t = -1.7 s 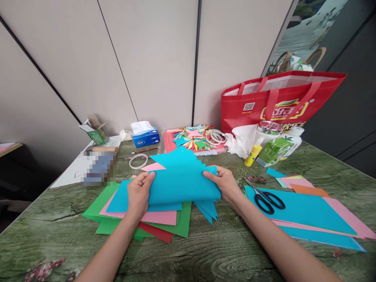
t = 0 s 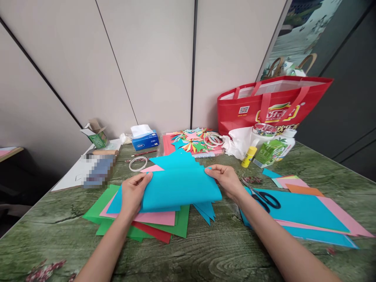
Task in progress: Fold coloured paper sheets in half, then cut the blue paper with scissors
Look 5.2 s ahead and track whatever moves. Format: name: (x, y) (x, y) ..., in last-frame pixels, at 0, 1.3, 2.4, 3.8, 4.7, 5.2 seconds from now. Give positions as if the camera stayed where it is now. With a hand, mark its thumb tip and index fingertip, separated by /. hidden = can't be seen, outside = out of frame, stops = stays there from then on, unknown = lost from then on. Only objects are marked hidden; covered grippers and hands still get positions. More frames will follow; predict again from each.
blue paper sheet: (180, 189) (181, 222) (183, 236) (184, 226) stops
left hand: (153, 175)/(152, 177) (155, 211)/(164, 210) (182, 236)/(176, 223) (184, 250)/(179, 204) (152, 260)/(167, 216) (150, 262)/(167, 215)
right hand: (206, 171)/(206, 173) (203, 202)/(196, 203) (186, 231)/(186, 230) (222, 241)/(224, 243) (230, 239)/(232, 242) (228, 239)/(229, 243)

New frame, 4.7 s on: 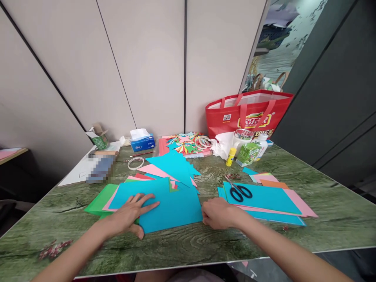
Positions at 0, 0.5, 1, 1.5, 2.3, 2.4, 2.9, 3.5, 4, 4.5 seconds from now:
blue paper sheet: (170, 213) (170, 212) (164, 204) (141, 194) (141, 190) stops
blue paper sheet: (175, 165) (175, 165) (175, 165) (175, 165) (170, 164) (170, 165) (169, 167) (156, 181) (164, 189) (168, 189)
left hand: (145, 237)/(159, 204) (144, 240)/(159, 204) (141, 223)/(157, 204) (109, 203)/(123, 195) (158, 179)/(160, 175) (156, 178)/(159, 174) (148, 172)/(155, 172) (141, 173)/(147, 176) (149, 178)/(151, 172) (153, 182)/(158, 177)
right hand: (208, 220)/(211, 224) (208, 221)/(209, 225) (199, 221)/(198, 212) (191, 188)/(190, 190) (179, 181)/(182, 168) (179, 180)/(181, 168) (183, 177)/(181, 173) (167, 206)/(168, 197) (181, 183)/(184, 186) (191, 177)/(186, 174)

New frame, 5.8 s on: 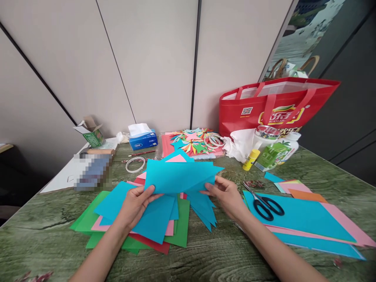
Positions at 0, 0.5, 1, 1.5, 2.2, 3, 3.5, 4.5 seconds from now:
blue paper sheet: (179, 177) (181, 179) (179, 188) (181, 196) (178, 201) stops
left hand: (155, 186)/(160, 187) (155, 188)/(150, 199) (153, 186)/(149, 169) (157, 190)/(155, 174) (152, 185)/(150, 182) stops
right hand: (207, 185)/(206, 185) (206, 184)/(206, 188) (202, 190)/(208, 169) (205, 186)/(206, 172) (202, 189)/(204, 180) (202, 188)/(204, 181) (202, 188)/(204, 181) (209, 183)/(207, 178)

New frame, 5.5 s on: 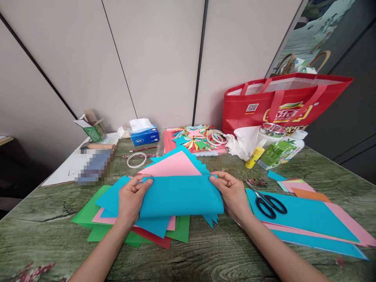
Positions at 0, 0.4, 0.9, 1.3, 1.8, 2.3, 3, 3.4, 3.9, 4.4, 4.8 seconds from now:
blue paper sheet: (180, 196) (180, 196) (180, 196) (179, 196) (181, 198) (183, 229) (184, 231) (186, 235) (187, 247) (187, 242) (184, 243)
left hand: (153, 181)/(150, 177) (153, 181)/(151, 177) (154, 180)/(150, 177) (153, 180)/(149, 174) (153, 180)/(150, 177) (156, 205)/(152, 205) (156, 214)/(162, 217) (171, 216)/(180, 212) (177, 242)/(177, 226) (178, 259)/(184, 211) (181, 263)/(183, 207)
right hand: (212, 178)/(211, 176) (212, 178)/(211, 176) (211, 179)/(210, 177) (212, 178)/(211, 176) (211, 178)/(211, 180) (208, 202)/(213, 206) (211, 208)/(199, 209) (198, 223)/(189, 207) (192, 236)/(185, 231) (186, 256)/(185, 257) (201, 264)/(193, 270)

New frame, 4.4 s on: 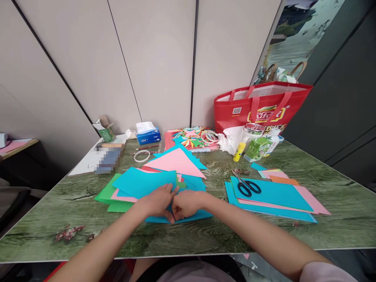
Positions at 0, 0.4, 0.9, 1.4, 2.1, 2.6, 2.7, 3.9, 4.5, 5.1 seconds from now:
blue paper sheet: (179, 208) (178, 208) (179, 207) (180, 207) (178, 206) (177, 205) (177, 204) (151, 188) stops
pink paper sheet: (176, 162) (176, 162) (176, 162) (176, 162) (176, 162) (176, 162) (176, 162) (175, 163) (176, 160) (169, 180)
left hand: (174, 223)/(180, 193) (176, 227)/(179, 190) (179, 228)/(180, 189) (174, 227)/(179, 190) (153, 232)/(169, 194) (150, 226)/(166, 208) (150, 224)/(167, 210) (156, 174)/(166, 168) (141, 156)/(156, 158) (155, 170)/(154, 161)
right hand: (179, 220)/(179, 222) (190, 224)/(184, 230) (215, 224)/(211, 229) (220, 225)/(219, 230) (222, 223)/(220, 230) (218, 221)/(220, 230) (217, 222)/(219, 230) (195, 175)/(195, 166) (193, 172)/(191, 174) (190, 172)/(193, 164)

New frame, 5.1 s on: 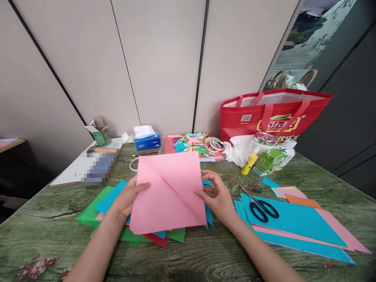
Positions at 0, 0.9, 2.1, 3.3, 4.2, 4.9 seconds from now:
pink paper sheet: (169, 193) (172, 177) (182, 183) (181, 190) stops
left hand: (154, 186)/(153, 173) (156, 189)/(157, 179) (163, 185)/(160, 173) (159, 180)/(158, 177) stops
right hand: (197, 191)/(200, 180) (205, 191)/(200, 179) (204, 184)/(212, 165) (206, 181)/(203, 180) stops

